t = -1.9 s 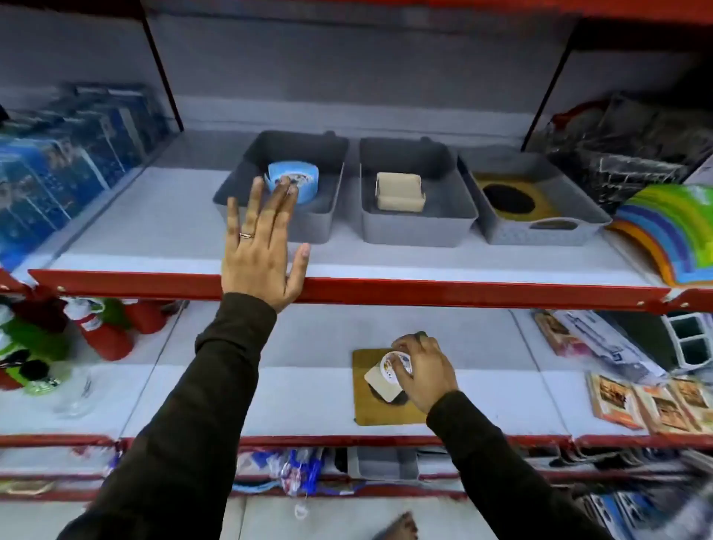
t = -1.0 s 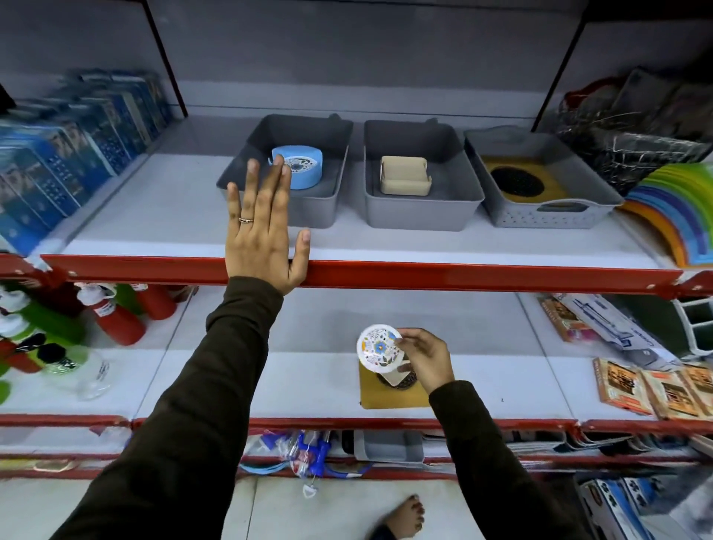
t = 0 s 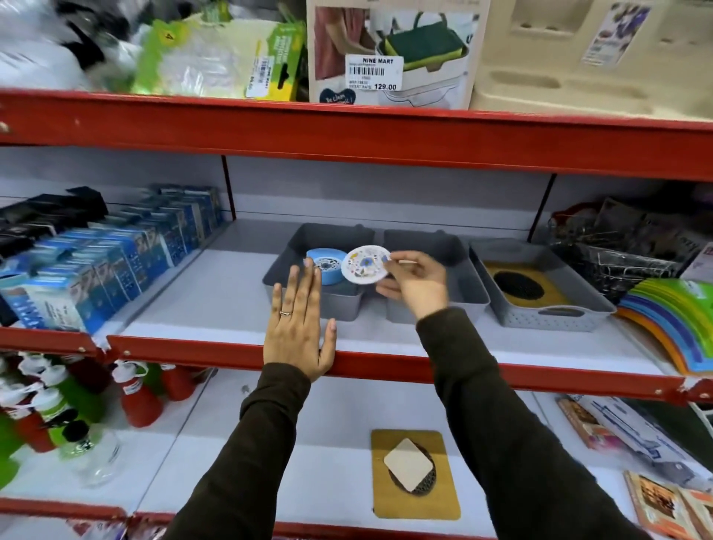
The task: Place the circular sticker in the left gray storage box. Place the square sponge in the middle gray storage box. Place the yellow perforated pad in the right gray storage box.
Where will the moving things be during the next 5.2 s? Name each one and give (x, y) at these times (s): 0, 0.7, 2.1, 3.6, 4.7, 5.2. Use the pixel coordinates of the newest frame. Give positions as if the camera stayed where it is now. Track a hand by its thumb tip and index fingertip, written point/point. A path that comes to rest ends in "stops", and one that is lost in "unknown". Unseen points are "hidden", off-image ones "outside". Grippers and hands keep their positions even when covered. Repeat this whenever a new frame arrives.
round white patterned sticker: (365, 265) (328, 262) stops
flat beige square sponge: (408, 464) (408, 464) (406, 461) (422, 271) stops
left hand: (330, 317)/(310, 267) (329, 319)/(312, 268) (328, 319)/(314, 267) (329, 321)/(313, 272) (399, 468)/(414, 436) (384, 491)/(373, 482)
right hand: (385, 268)/(386, 262) (362, 252)/(364, 247) (408, 471)/(419, 452) (435, 270)/(438, 271) (452, 466)/(456, 460) (451, 507)/(457, 500)

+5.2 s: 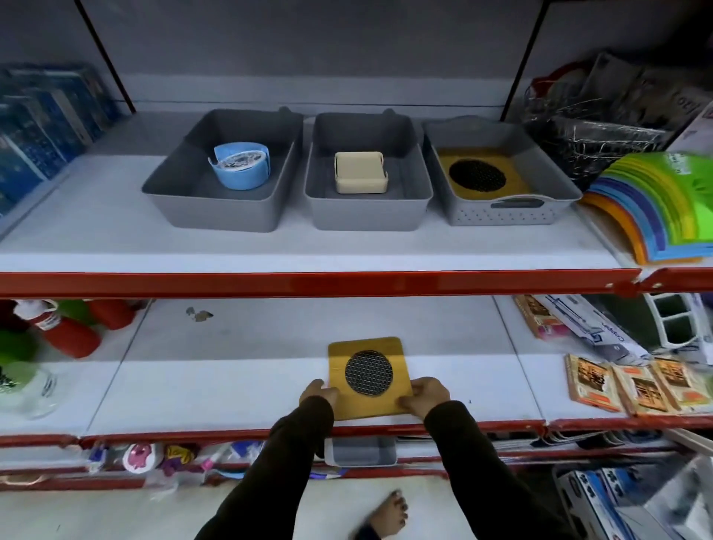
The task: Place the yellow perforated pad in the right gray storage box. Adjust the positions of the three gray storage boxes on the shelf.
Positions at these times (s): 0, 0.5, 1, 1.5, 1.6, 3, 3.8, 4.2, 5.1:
yellow pad with black perforated center: (369, 376) (421, 389) (552, 220) (500, 161) (495, 161) (488, 175) stops
left hand: (331, 395)/(323, 386) (367, 428)/(372, 399) (464, 248)/(456, 218) (466, 151)/(462, 152) (464, 148)/(460, 151) (335, 120)/(328, 92) (219, 161)/(225, 144) (208, 121)/(239, 151) (361, 116)/(364, 140)
right hand: (395, 402)/(403, 394) (476, 445)/(472, 424) (666, 296)/(658, 263) (575, 167)/(576, 157) (562, 164)/(559, 162) (371, 119)/(380, 91) (244, 141)/(242, 126) (233, 120)/(224, 136) (377, 150)/(372, 154)

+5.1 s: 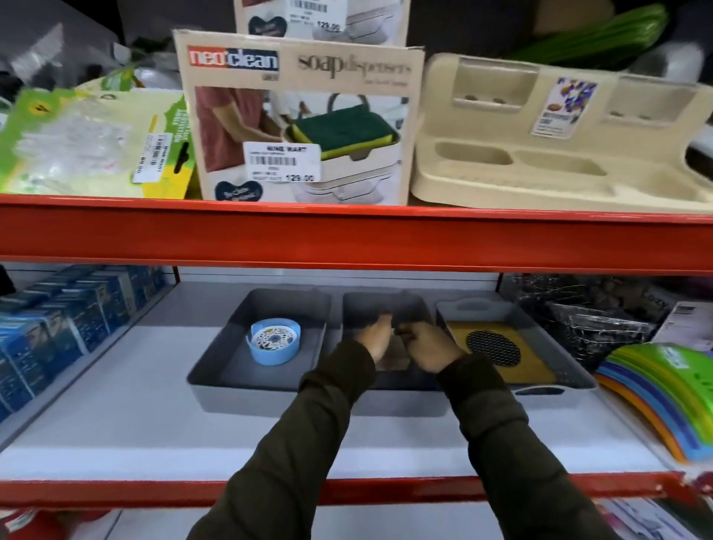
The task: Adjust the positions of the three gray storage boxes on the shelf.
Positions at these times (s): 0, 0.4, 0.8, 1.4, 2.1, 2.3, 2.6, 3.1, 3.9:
yellow pad with black perforated center: (496, 351) (496, 351) (496, 351) (496, 351) (506, 348) (512, 346) (541, 381) stops
gray perforated basket with handles: (509, 351) (509, 351) (509, 351) (509, 351) (504, 347) (506, 347) (513, 354) (551, 387) (594, 433)
gray storage box: (391, 355) (391, 355) (391, 355) (391, 355) (391, 355) (391, 355) (396, 356) (434, 389) (446, 425)
left hand: (387, 312)/(387, 325) (384, 319)/(373, 331) (366, 311)/(374, 333) (380, 297)/(373, 312) (509, 384)/(503, 391) (510, 383)/(506, 387) (490, 351)/(472, 353) (503, 400)/(472, 431) (327, 397)/(299, 381)
right hand: (402, 338)/(395, 338) (402, 343)/(393, 346) (406, 323)/(403, 335) (436, 305)/(426, 308) (541, 374)/(532, 388) (534, 371)/(526, 384) (529, 361)/(516, 372) (543, 411)/(553, 441) (507, 443)/(481, 431)

